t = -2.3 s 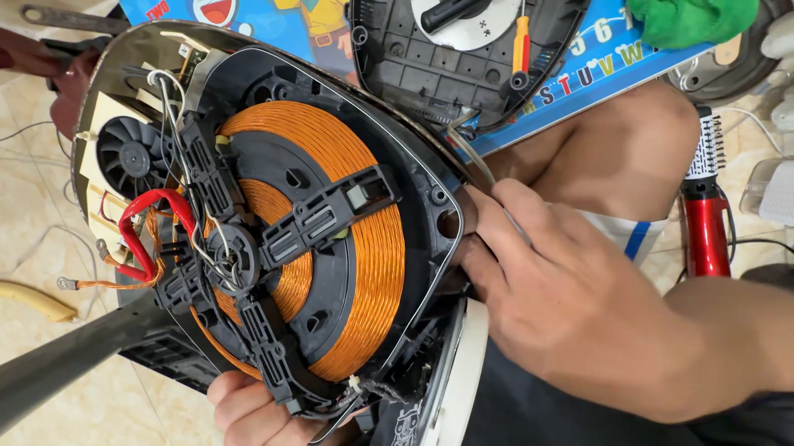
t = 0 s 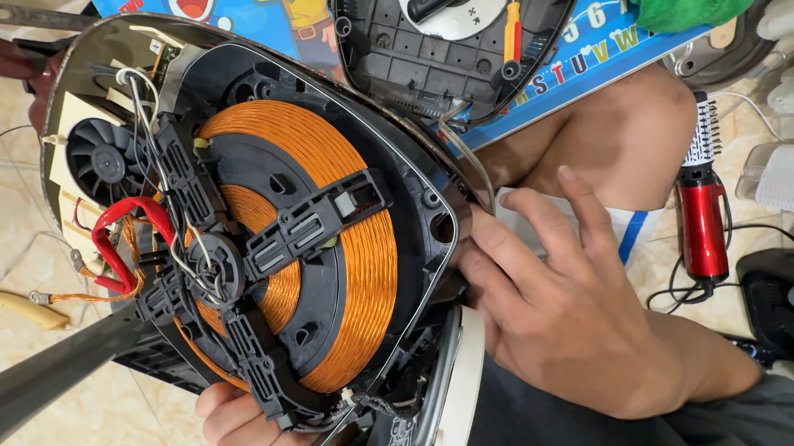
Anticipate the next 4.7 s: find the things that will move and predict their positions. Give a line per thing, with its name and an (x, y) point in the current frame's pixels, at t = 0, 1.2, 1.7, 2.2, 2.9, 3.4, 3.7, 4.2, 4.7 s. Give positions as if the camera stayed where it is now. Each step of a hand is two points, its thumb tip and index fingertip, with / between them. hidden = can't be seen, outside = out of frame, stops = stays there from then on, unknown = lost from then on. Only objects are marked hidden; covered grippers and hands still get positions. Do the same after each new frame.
round grey lid with white rim: hidden hidden hidden (454, 386) (470, 391) (462, 385) (465, 385) (457, 382) (467, 385)
right hand: (482, 280)/(462, 242) (475, 292)/(480, 237) (479, 284)/(484, 244) (510, 326)/(485, 296) (538, 305)/(491, 270) (520, 293)/(487, 269) (533, 294)/(490, 254) (528, 307)/(498, 279) (534, 307)/(500, 268)

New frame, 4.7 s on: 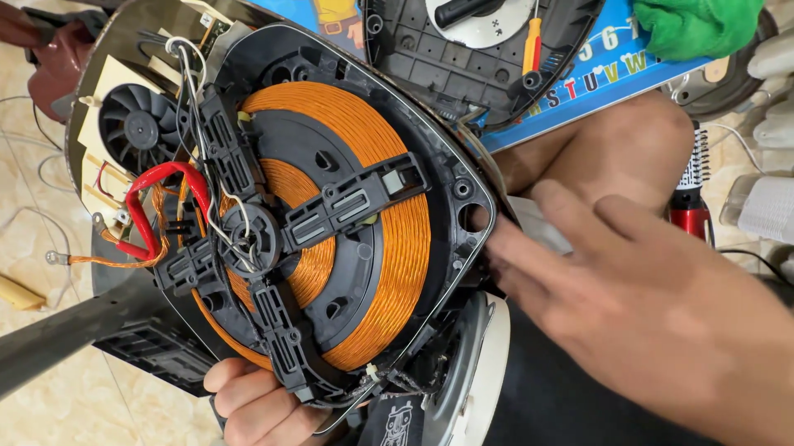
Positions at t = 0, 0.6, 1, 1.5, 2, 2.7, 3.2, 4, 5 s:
left hand: (326, 380)/(322, 403) (267, 386)/(293, 396) (284, 376)/(296, 404) (269, 380)/(292, 399) (334, 371)/(331, 396) (317, 371)/(317, 400) (317, 376)/(315, 404) (323, 377)/(321, 405) (319, 387)/(313, 421)
right hand: (550, 284)/(519, 248) (553, 274)/(505, 242) (542, 283)/(511, 249) (535, 272)/(506, 234) (527, 259)/(499, 215) (535, 268)/(505, 220) (555, 269)/(517, 229) (539, 272)/(500, 234) (543, 283)/(503, 262)

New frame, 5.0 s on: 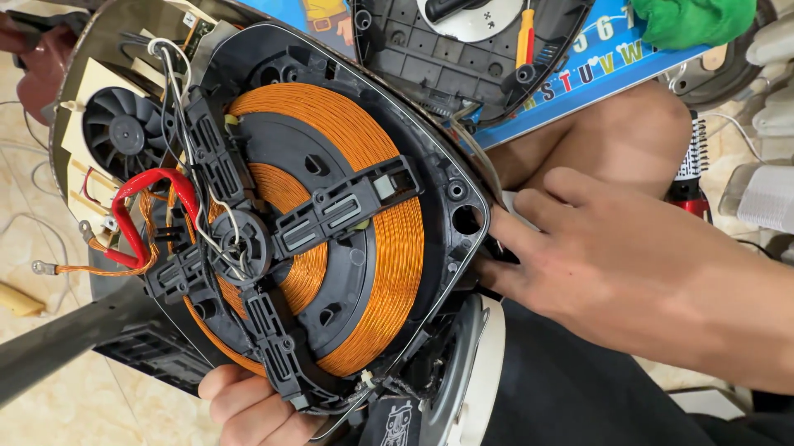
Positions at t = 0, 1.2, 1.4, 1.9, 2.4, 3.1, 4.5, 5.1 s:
opened cooker body with copper induction coil: (270, 223) (275, 218) (281, 213) (284, 219) (283, 214) (312, 213) (282, 229) (268, 220)
round grey lid with white rim: (465, 369) (475, 374) (480, 370) (483, 369) (476, 370) (531, 360) (446, 359) (435, 382)
left hand: (314, 384)/(309, 419) (329, 391)/(320, 407) (325, 380)/(321, 403) (337, 386)/(332, 402) (332, 387)/(329, 400) (330, 369)/(330, 387) (311, 377)/(311, 392) (319, 374)/(317, 384)
right hand: (539, 275)/(498, 254) (545, 269)/(514, 239) (550, 268)/(513, 243) (564, 291)/(501, 247) (583, 345)/(589, 300) (590, 415)/(587, 295) (448, 433)/(447, 317) (408, 383)/(433, 316)

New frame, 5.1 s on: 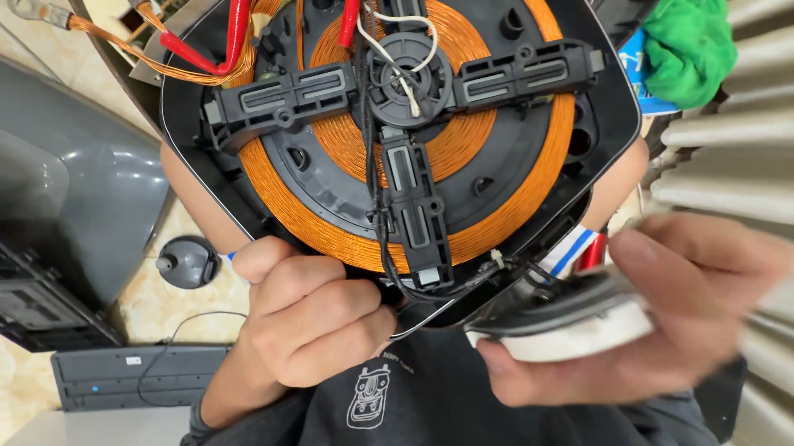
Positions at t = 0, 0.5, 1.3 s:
opened cooker body with copper induction coil: (399, 105) (398, 95) (420, 118)
round grey lid with white rim: (561, 317) (561, 309) (586, 291)
right hand: (484, 325)/(609, 247) (512, 355)/(614, 241) (619, 48)/(614, 22)

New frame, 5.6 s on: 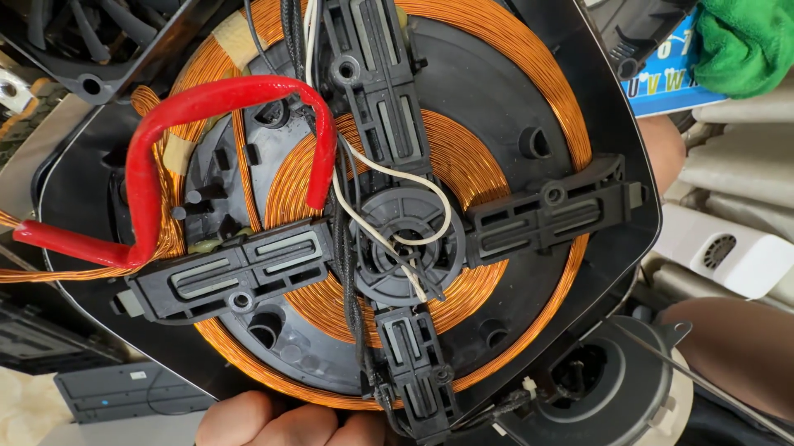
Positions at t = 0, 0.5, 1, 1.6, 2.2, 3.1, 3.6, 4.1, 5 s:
opened cooker body with copper induction coil: (372, 223) (396, 217) (380, 232) (419, 183) (424, 187) (395, 192) (385, 209) (380, 219) (386, 223)
round grey lid with white rim: (608, 390) (606, 393) outside (594, 384) (592, 382) (593, 403) (598, 440) outside (592, 435)
yellow and red screwdriver: hidden hidden hidden (628, 269) (619, 260) (619, 276) (690, 279) (622, 300) (607, 309)
left hand: (341, 420)/(360, 402) (405, 426)/(394, 426) outside (404, 422)/outside (220, 339)/(196, 321) (210, 330)/(159, 332) (43, 320)/outside (36, 299)/(27, 392) (254, 353)/(218, 410)

